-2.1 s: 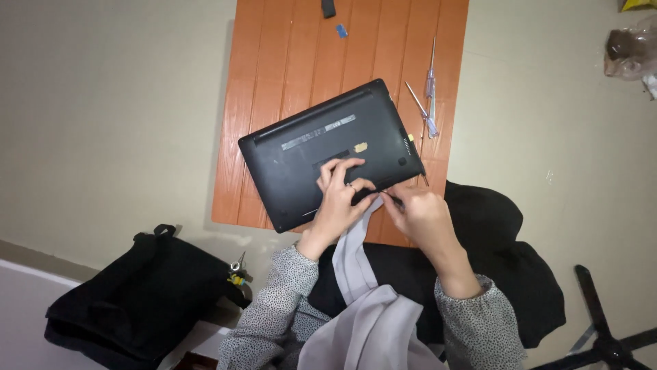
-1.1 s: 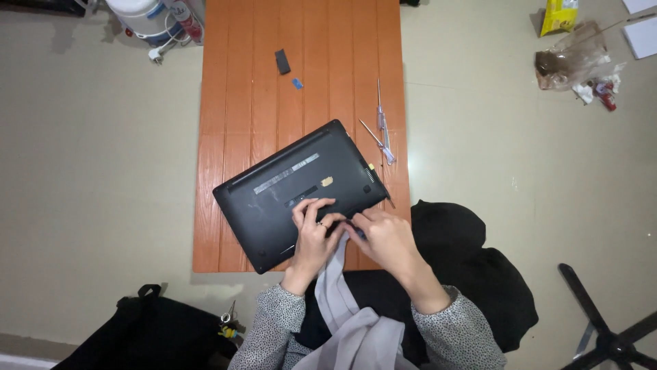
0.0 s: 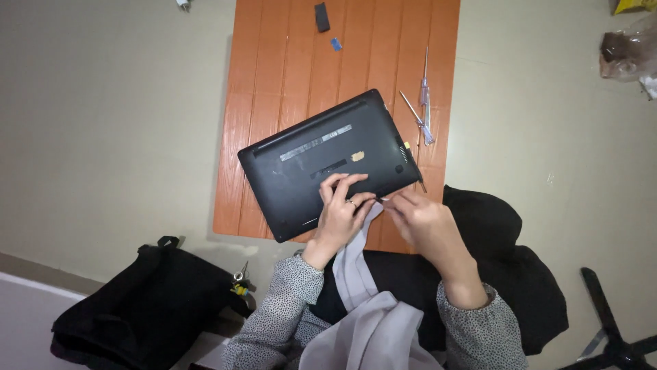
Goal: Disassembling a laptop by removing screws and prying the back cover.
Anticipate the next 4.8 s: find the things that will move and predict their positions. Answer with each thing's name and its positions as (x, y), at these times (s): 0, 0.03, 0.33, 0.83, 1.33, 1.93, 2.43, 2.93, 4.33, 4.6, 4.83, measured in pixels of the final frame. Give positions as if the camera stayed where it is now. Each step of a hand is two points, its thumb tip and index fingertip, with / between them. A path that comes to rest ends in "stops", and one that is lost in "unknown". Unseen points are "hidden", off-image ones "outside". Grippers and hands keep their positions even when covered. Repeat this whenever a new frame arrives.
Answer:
thin black pry tool with blue end: (384, 201) (383, 202) (383, 205) (386, 205) (391, 207) (386, 209) (401, 214) (389, 205) (461, 173) (475, 163) (473, 161)
left hand: (374, 199)/(373, 197) (374, 199)/(373, 196) (377, 203)/(368, 194) (377, 202)/(367, 194) (379, 204)/(370, 197) (382, 210)/(368, 188) (376, 202)/(375, 201) (378, 206)/(373, 184) (376, 189)/(364, 175) (414, 158)/(410, 155) (421, 147)/(414, 138)
right hand: (388, 209)/(390, 209) (390, 208)/(392, 208) (384, 208)/(391, 209) (394, 211)/(386, 201) (388, 209)/(403, 219) (395, 211)/(395, 213) (387, 206)/(397, 215) (393, 211)/(397, 215) (471, 184)/(462, 170) (480, 175)/(474, 163) (480, 172)/(472, 161)

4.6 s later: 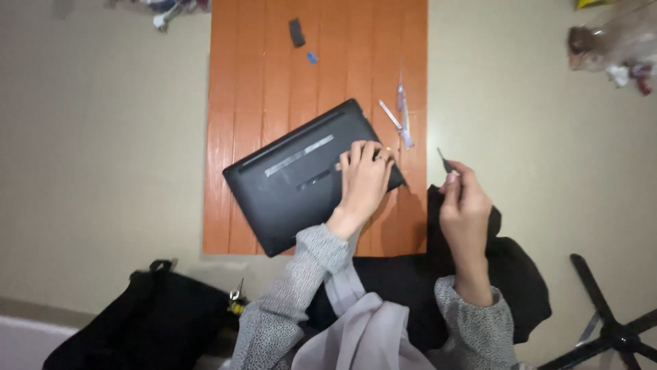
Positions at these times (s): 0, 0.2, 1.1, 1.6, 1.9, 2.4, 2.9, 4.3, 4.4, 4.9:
thin black pry tool with blue end: (448, 165) (447, 164) (441, 163) (440, 164) (439, 168) (400, 186) (399, 190) (362, 211) (361, 211) (360, 217)
left hand: (393, 165)/(388, 162) (399, 153)/(392, 145) (395, 146)/(385, 145) (380, 149)/(374, 137) (334, 179)/(324, 171) (305, 227)/(286, 220) (309, 235)/(291, 220) (311, 233)/(286, 214) (312, 231)/(283, 210) (309, 231)/(285, 205)
right hand: (453, 177)/(446, 165) (453, 174)/(446, 164) (449, 174)/(442, 163) (447, 176)/(441, 164) (444, 179)/(438, 167) (406, 193)/(400, 185) (404, 196)/(401, 187) (367, 217)/(363, 210) (365, 216)/(361, 209) (367, 220)/(365, 217)

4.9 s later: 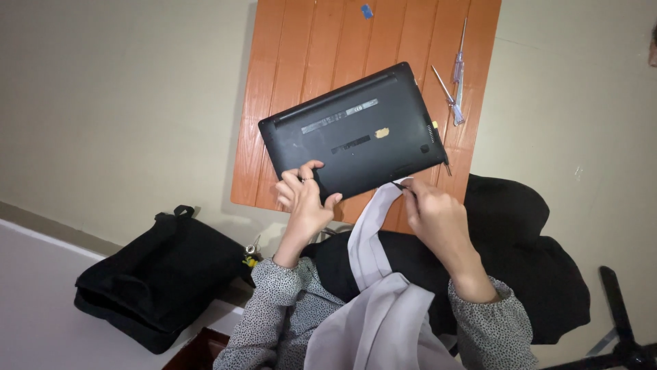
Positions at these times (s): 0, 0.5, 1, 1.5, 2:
thin black pry tool with blue end: (400, 187) (361, 203) stops
left hand: (341, 196)/(320, 166) (339, 197)/(320, 167) (340, 197)/(322, 169) (351, 208)/(342, 194) (349, 199)/(349, 197)
right hand: (407, 192)/(405, 188) (364, 209)/(362, 205) (358, 211)/(359, 210) (354, 211)/(360, 205) (357, 220)/(361, 210)

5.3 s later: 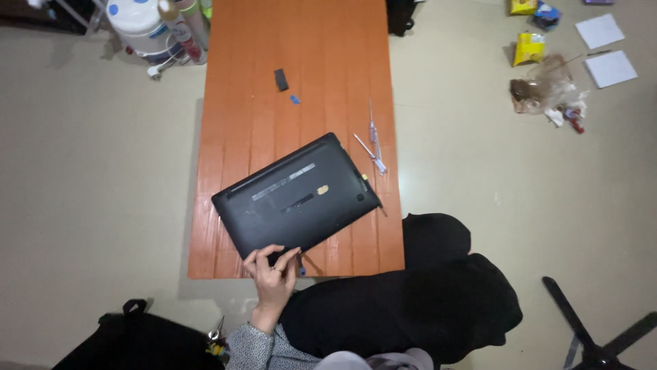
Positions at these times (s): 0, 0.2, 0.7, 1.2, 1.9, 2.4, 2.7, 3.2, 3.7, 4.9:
left hand: (292, 259)/(296, 250) (290, 258)/(294, 250) (292, 265)/(289, 257) (293, 265)/(292, 255) (296, 263)/(294, 256) (295, 265)/(297, 256) (299, 266)/(296, 258) (299, 265)/(296, 254) (303, 259)/(288, 266) (298, 261)/(296, 257)
right hand: outside/(415, 348) (381, 356)/(375, 309) (294, 272)/(290, 265) (294, 269)/(299, 263) (307, 271)/(303, 261) (302, 276)/(297, 267) (305, 275)/(301, 266) (302, 273)/(302, 272) (304, 276)/(310, 276) (306, 279)/(319, 273)

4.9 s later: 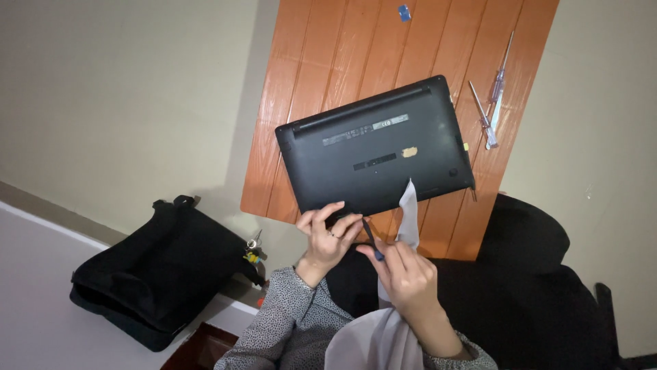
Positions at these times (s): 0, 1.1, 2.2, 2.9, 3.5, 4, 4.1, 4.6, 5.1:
thin black pry tool with blue end: (372, 237) (371, 240) (379, 232) (384, 229) (387, 228) (388, 228) (388, 229) (387, 229) (394, 231)
left hand: (356, 219)/(355, 216) (356, 219)/(358, 216) (331, 224)/(338, 220) (341, 221)/(355, 215) (355, 236)/(359, 213) (359, 237)/(358, 212) (358, 234)/(356, 211) (358, 211)/(350, 213) (331, 208)/(330, 209)
right hand: (366, 249)/(382, 247) (358, 248)/(381, 247) (377, 237)/(388, 242) (391, 237)/(394, 233) (391, 235)/(396, 231) (391, 236)/(396, 232) (393, 236)/(396, 233) stops

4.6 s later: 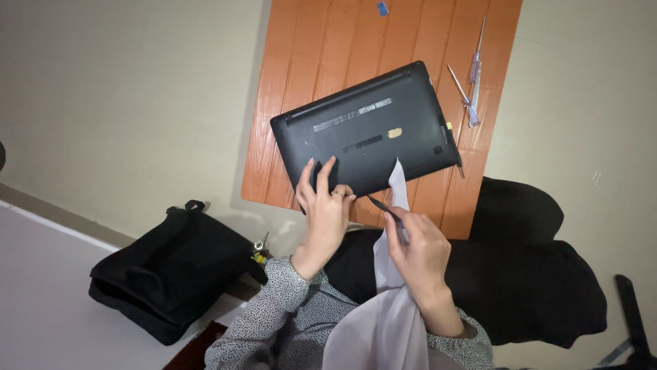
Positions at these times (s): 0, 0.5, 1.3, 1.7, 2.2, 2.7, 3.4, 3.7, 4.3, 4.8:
thin black pry tool with blue end: (382, 207) (388, 208) (319, 221) (312, 221) (309, 219) (313, 219) (311, 219) (311, 219) (308, 215) (309, 214)
left hand: (355, 195)/(348, 196) (329, 190)/(328, 191) (301, 208)/(293, 202) (299, 211)/(296, 205) (300, 214)/(299, 207) (299, 216)/(298, 206) (303, 213)/(301, 203) (302, 214)/(302, 203) (306, 216)/(309, 205) (306, 210)/(306, 205)
right hand: (387, 215)/(390, 211) (391, 213)/(395, 210) (319, 233)/(317, 230) (322, 237)/(318, 227) (320, 239)/(314, 225) (329, 248)/(316, 225) (321, 253)/(313, 226) (325, 250)/(315, 224) (314, 239)/(308, 216) (308, 229)/(301, 217)

